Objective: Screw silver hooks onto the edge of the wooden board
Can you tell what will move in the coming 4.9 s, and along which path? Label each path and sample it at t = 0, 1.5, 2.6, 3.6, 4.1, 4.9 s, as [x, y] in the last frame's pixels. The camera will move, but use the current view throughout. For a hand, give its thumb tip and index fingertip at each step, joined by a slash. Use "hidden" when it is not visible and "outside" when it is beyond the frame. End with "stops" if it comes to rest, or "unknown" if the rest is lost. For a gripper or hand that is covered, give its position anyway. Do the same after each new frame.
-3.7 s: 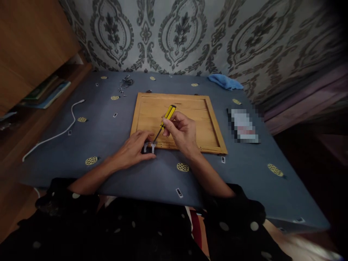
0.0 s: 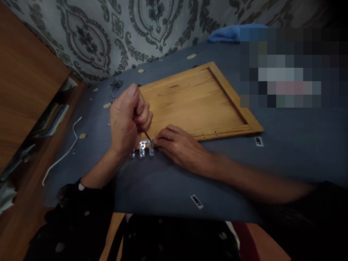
yellow and black screwdriver: [140, 124] [133, 128] [138, 119] [121, 128] [112, 144] [111, 145]
left hand: [145, 69]/[135, 112] [118, 70]/[132, 123] [139, 71]/[144, 105] [150, 117]/[144, 122] [159, 159]/[148, 142] [159, 155]/[150, 145]

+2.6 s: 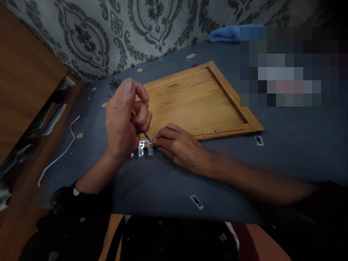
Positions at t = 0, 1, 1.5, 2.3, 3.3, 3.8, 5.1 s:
yellow and black screwdriver: [136, 118] [119, 127] [110, 143] [109, 144] [82, 107] hidden [153, 108]
left hand: [138, 67]/[143, 103] [149, 116]/[142, 121] [158, 159]/[147, 142] [158, 155]/[149, 145] [74, 80]/[89, 93] [148, 94]/[148, 103] [113, 101]/[110, 98]
right hand: [155, 145]/[153, 147] [156, 148]/[153, 147] [157, 145]/[152, 145] [156, 144]/[152, 145] [157, 150]/[150, 155] stops

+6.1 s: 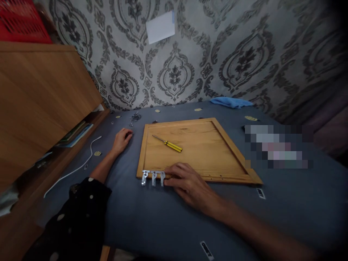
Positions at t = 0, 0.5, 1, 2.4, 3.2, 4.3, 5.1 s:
left hand: [134, 135]/[132, 131] [134, 133]/[133, 133] [133, 133]/[133, 135] [165, 167]/[161, 169] [167, 173]/[162, 176] [165, 174]/[159, 176] [167, 175]/[159, 175]

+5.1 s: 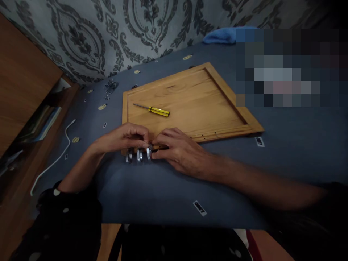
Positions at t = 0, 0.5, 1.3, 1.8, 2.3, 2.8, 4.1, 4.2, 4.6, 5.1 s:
yellow and black screwdriver: [151, 109] [151, 109] [149, 113] [149, 119] [134, 126] [133, 149] [122, 150] [115, 140] [86, 112] [130, 124]
left hand: [152, 146]/[144, 149] [143, 119]/[146, 116] [140, 117]/[145, 113] [147, 122]/[149, 121] [149, 130]/[145, 134] [150, 155]/[141, 151] [140, 148]/[140, 154] [135, 139]/[130, 144] [91, 94]/[108, 95] [138, 116]/[128, 103]

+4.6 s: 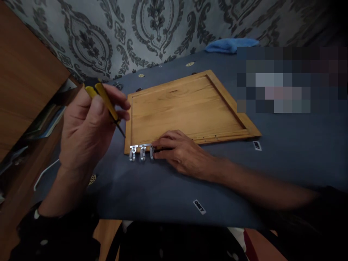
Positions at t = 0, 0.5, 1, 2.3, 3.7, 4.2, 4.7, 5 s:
yellow and black screwdriver: [110, 110] [140, 124] [137, 124] [140, 126] [140, 125] [140, 124] [136, 122] [140, 125]
left hand: [113, 96]/[124, 97] [147, 116]/[139, 105] [143, 117]/[136, 107] [147, 122]/[144, 108] [150, 125]/[138, 98] [152, 125]/[140, 97] [142, 116]/[133, 93] [147, 123]/[138, 99]

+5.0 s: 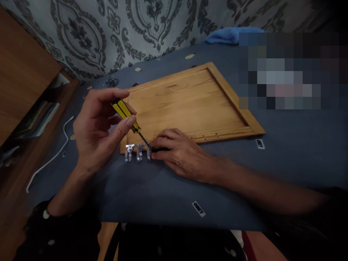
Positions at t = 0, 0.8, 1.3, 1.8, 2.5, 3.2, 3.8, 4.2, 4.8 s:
left hand: [141, 122]/[129, 94] [140, 122]/[130, 92] [146, 126]/[134, 94] [147, 128]/[134, 94] [132, 117]/[127, 88] [135, 119]/[128, 92] [137, 126]/[129, 95] [144, 129]/[136, 98] [149, 135]/[133, 92]

